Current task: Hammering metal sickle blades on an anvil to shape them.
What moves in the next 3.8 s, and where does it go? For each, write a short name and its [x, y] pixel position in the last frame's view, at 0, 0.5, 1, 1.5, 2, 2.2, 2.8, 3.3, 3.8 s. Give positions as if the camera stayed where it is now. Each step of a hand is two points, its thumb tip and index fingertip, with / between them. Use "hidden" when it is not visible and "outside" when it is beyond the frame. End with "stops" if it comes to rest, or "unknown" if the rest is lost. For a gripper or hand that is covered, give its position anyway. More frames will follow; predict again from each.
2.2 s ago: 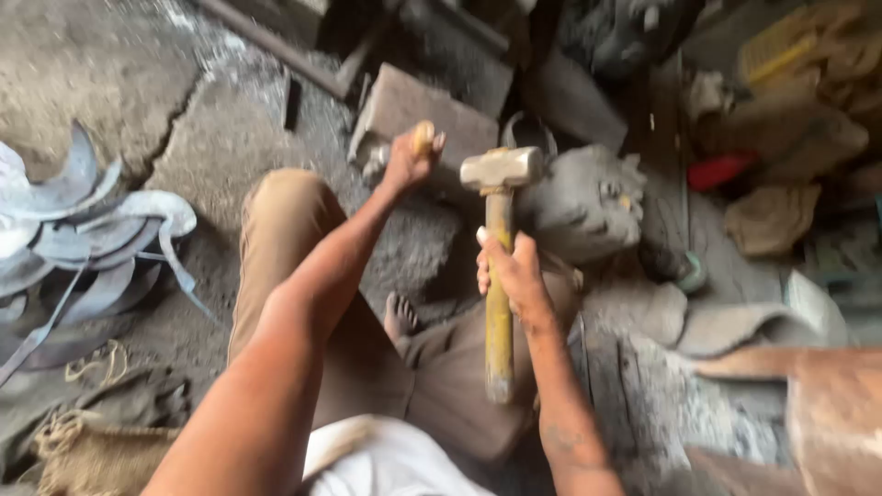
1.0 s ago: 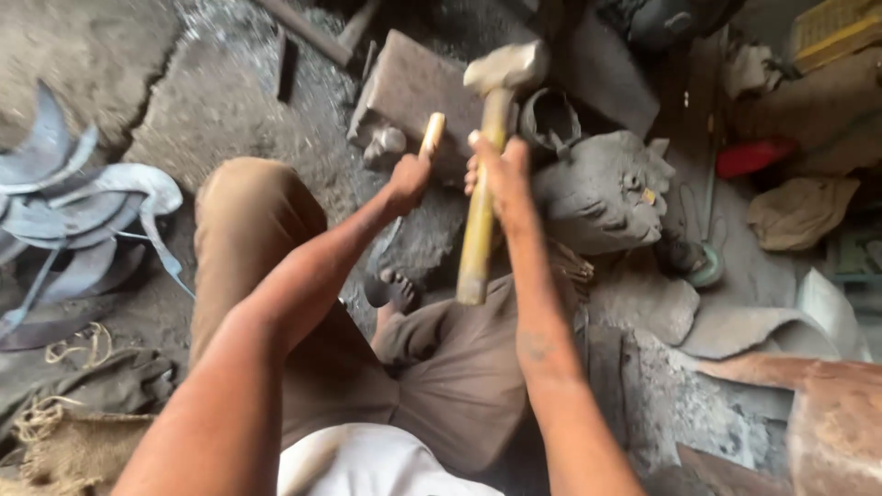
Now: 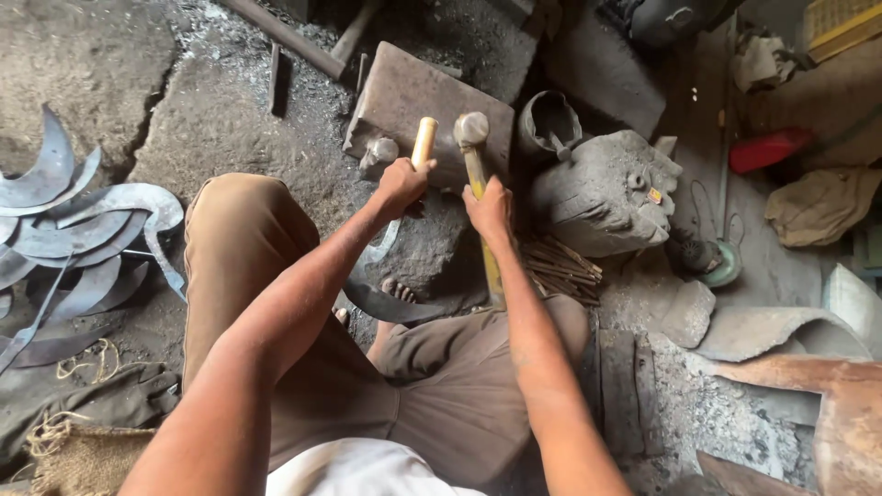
hammer with yellow handle: [477, 176] [492, 190] [481, 192] [527, 189] [484, 189] [558, 170] [537, 179] [502, 182] [524, 172]
sickle with wooden handle: [386, 240] [382, 134] [476, 214] [423, 185] [421, 189] [417, 182] [426, 180] [447, 211] [452, 217]
left hand: [432, 154]/[420, 175] [351, 93]/[353, 93] [428, 261]/[443, 216] [412, 225]/[416, 249] [411, 224]/[415, 249] [405, 221]/[399, 239] [413, 217]/[408, 239] [428, 242]/[423, 258] [435, 244]/[429, 272]
right hand: [462, 183]/[482, 190] [475, 191]/[484, 196] [466, 200]/[474, 207] [535, 189]/[505, 214] [479, 201]/[484, 204] [555, 180]/[537, 200] [538, 181]/[524, 198] [494, 184]/[496, 212] [527, 175]/[508, 195]

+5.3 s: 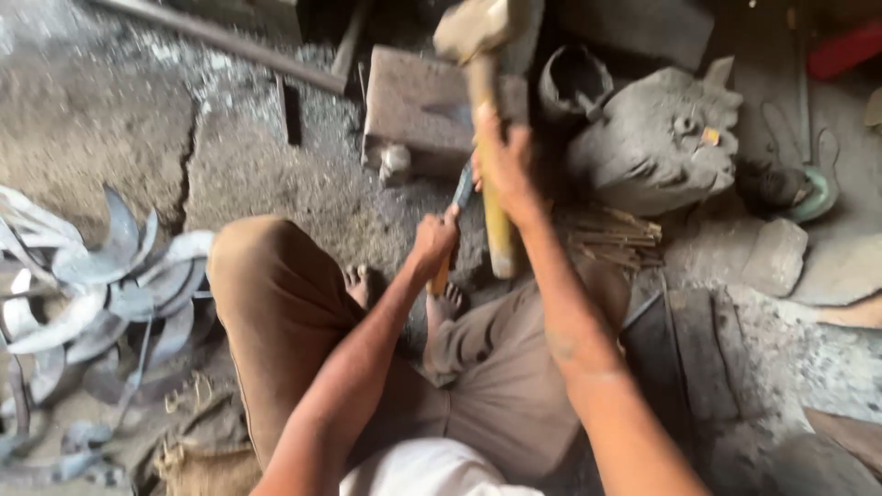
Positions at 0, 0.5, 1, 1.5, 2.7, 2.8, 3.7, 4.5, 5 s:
hammer with yellow handle: [485, 110] [528, 113] [506, 142] [501, 157] [584, 104] [591, 96] [527, 169] [838, 223] [780, 142]
sickle with wooden handle: [463, 186] [450, 159] [447, 135] [442, 131] [477, 67] [479, 73] [496, 64] [528, 127] [520, 133]
left hand: [456, 204]/[454, 232] [441, 189]/[442, 215] [436, 177]/[442, 205] [449, 197]/[452, 214] [447, 134]/[435, 122] [450, 141]/[437, 123] [458, 130]/[447, 128] [471, 158]/[459, 151] [459, 162]/[453, 158]
right hand: [487, 111]/[485, 142] [528, 117]/[527, 145] [498, 148]/[505, 171] [490, 164]/[499, 182] [549, 114]/[550, 124] [565, 96]/[582, 93] [510, 193]/[518, 195] [760, 222]/[800, 221] [582, 160]/[593, 154]

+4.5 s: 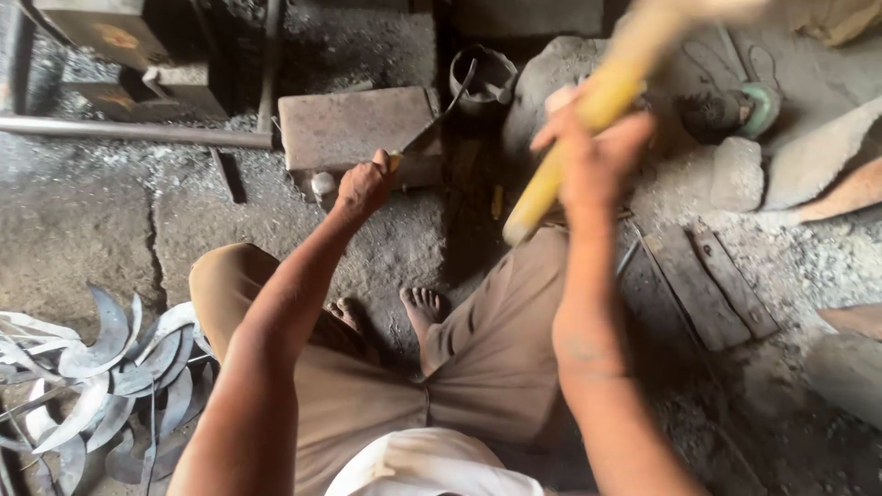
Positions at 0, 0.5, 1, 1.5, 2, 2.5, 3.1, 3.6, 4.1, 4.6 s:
hammer with yellow handle: [613, 85] [602, 55] [435, 184] [431, 156] [404, 163] [420, 158] [405, 167] [405, 157] [405, 141] [402, 137]
sickle with wooden handle: [429, 127] [424, 134] [383, 129] [370, 159] [372, 173] [387, 168] [403, 188] [401, 181] [385, 189] [377, 193]
left hand: [391, 169]/[379, 166] [381, 175]/[375, 173] [389, 171]/[379, 182] [374, 189]/[394, 207] [378, 205]/[390, 230] [399, 208]/[391, 215] [404, 208]/[414, 230] [406, 211]/[416, 229] [408, 220]/[416, 241] [399, 217]/[406, 240]
right hand: [562, 109]/[589, 96] [458, 129]/[469, 123] [432, 207]/[442, 202] [424, 159]/[437, 178] [406, 166]/[419, 193] [424, 167]/[425, 197] [400, 165]/[414, 184] [397, 158]/[406, 187] [394, 149]/[406, 174] [393, 149]/[412, 163]

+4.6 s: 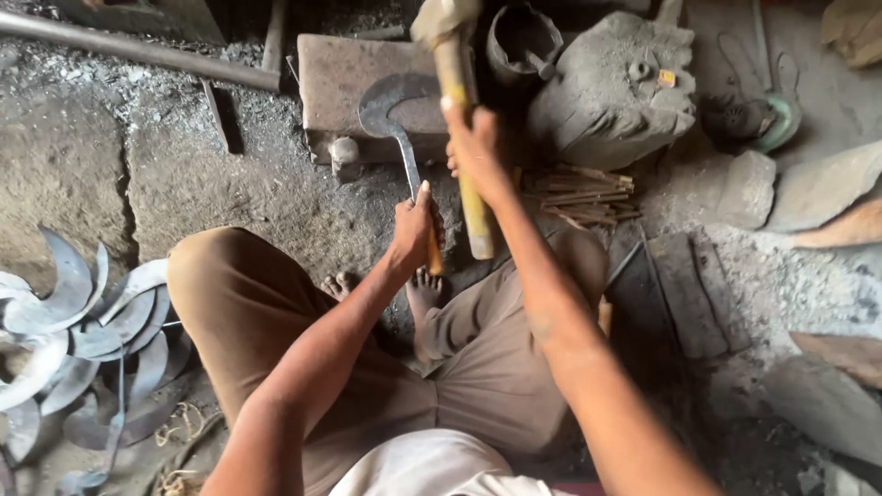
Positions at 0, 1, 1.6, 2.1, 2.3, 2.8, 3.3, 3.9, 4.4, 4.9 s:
hammer with yellow handle: [456, 94] [479, 90] [490, 105] [482, 122] [481, 113] [440, 115] [440, 110] [466, 125] [455, 136] [438, 131]
sickle with wooden handle: [407, 149] [395, 151] [395, 146] [395, 112] [403, 125] [405, 131] [430, 138] [411, 141] [392, 130] [312, 96]
left hand: [427, 181]/[430, 207] [419, 171]/[424, 199] [418, 177]/[425, 204] [417, 166]/[408, 185] [416, 168]/[417, 190] [409, 168]/[422, 196] [424, 169]/[431, 201] [407, 174]/[408, 193] [391, 169]/[399, 192] [358, 146]/[362, 171]
right hand: [445, 106]/[459, 126] [465, 89]/[474, 114] [477, 103]/[484, 126] [461, 145]/[477, 153] [461, 149]/[474, 152] [445, 156]/[456, 155] [447, 131]/[466, 126] [452, 148]/[464, 140] [446, 171]/[454, 174] [420, 158]/[432, 156]

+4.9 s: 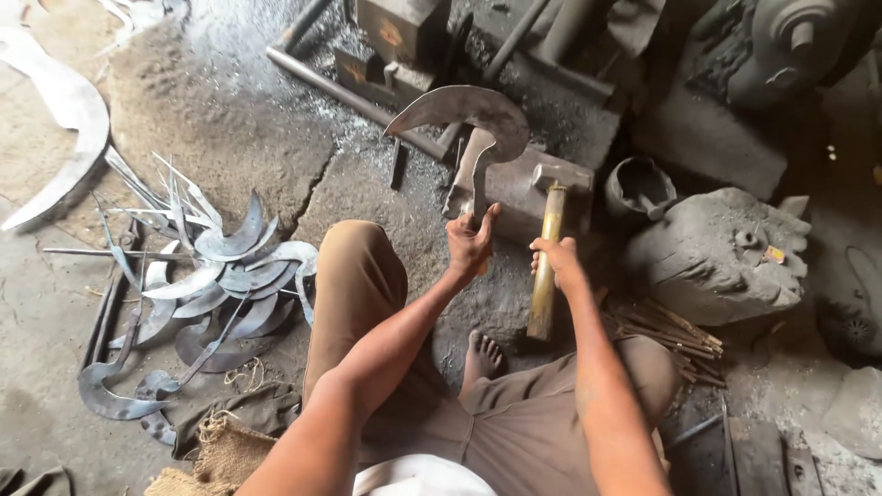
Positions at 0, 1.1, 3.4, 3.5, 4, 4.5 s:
hammer with yellow handle: [551, 227] [562, 224] [610, 189] [560, 217] stops
sickle with wooden handle: [481, 165] [458, 161] hidden [478, 186] [465, 185] [467, 188]
left hand: [497, 206]/[491, 225] [378, 103]/[386, 125] unknown
right hand: [531, 242]/[540, 245] [554, 222]/[545, 229] [565, 231]/[579, 237] [552, 249]/[569, 251] [555, 246]/[562, 254] [561, 240]/[569, 245]

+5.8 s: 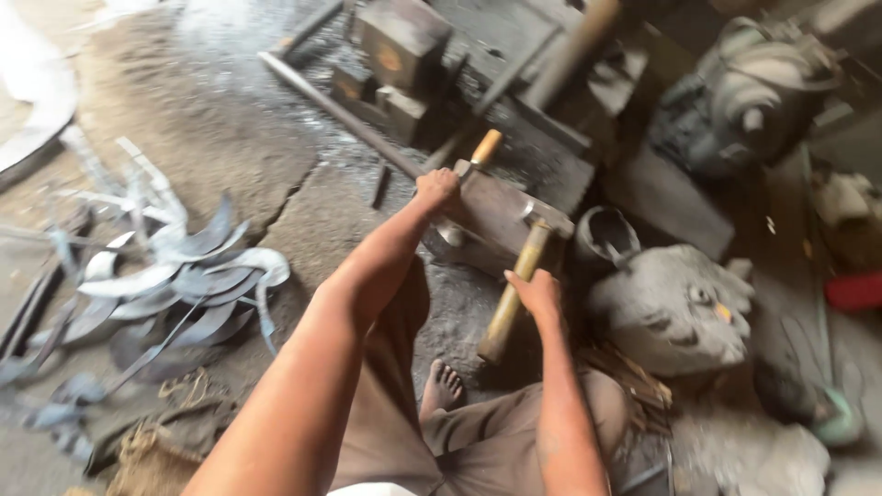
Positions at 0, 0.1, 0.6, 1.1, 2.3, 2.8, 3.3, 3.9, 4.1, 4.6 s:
hammer with yellow handle: [529, 259] [522, 269] [535, 249] [535, 249] [535, 249] [536, 269] [545, 280] [714, 268] [538, 265] [541, 268]
sickle with wooden handle: [449, 182] [433, 196] [262, 316] hidden hidden hidden hidden hidden hidden hidden
sickle blade with bare tang: [271, 263] [271, 263] [271, 263] [271, 263] [280, 248] [397, 164] [513, 220] [511, 226] stops
left hand: [453, 197]/[450, 187] [434, 201]/[430, 194] [268, 309]/[253, 317] outside [283, 302]/[293, 311] [340, 260]/[345, 287] [475, 265]/[470, 283] [473, 258]/[475, 282] stops
right hand: [507, 274]/[528, 286] [512, 277]/[527, 292] [552, 259]/[556, 265] [561, 254]/[566, 261] [536, 241]/[541, 248] [538, 254]/[530, 264] [547, 272]/[534, 275] [607, 259]/[624, 253] [531, 288]/[541, 289] [531, 288]/[539, 295]

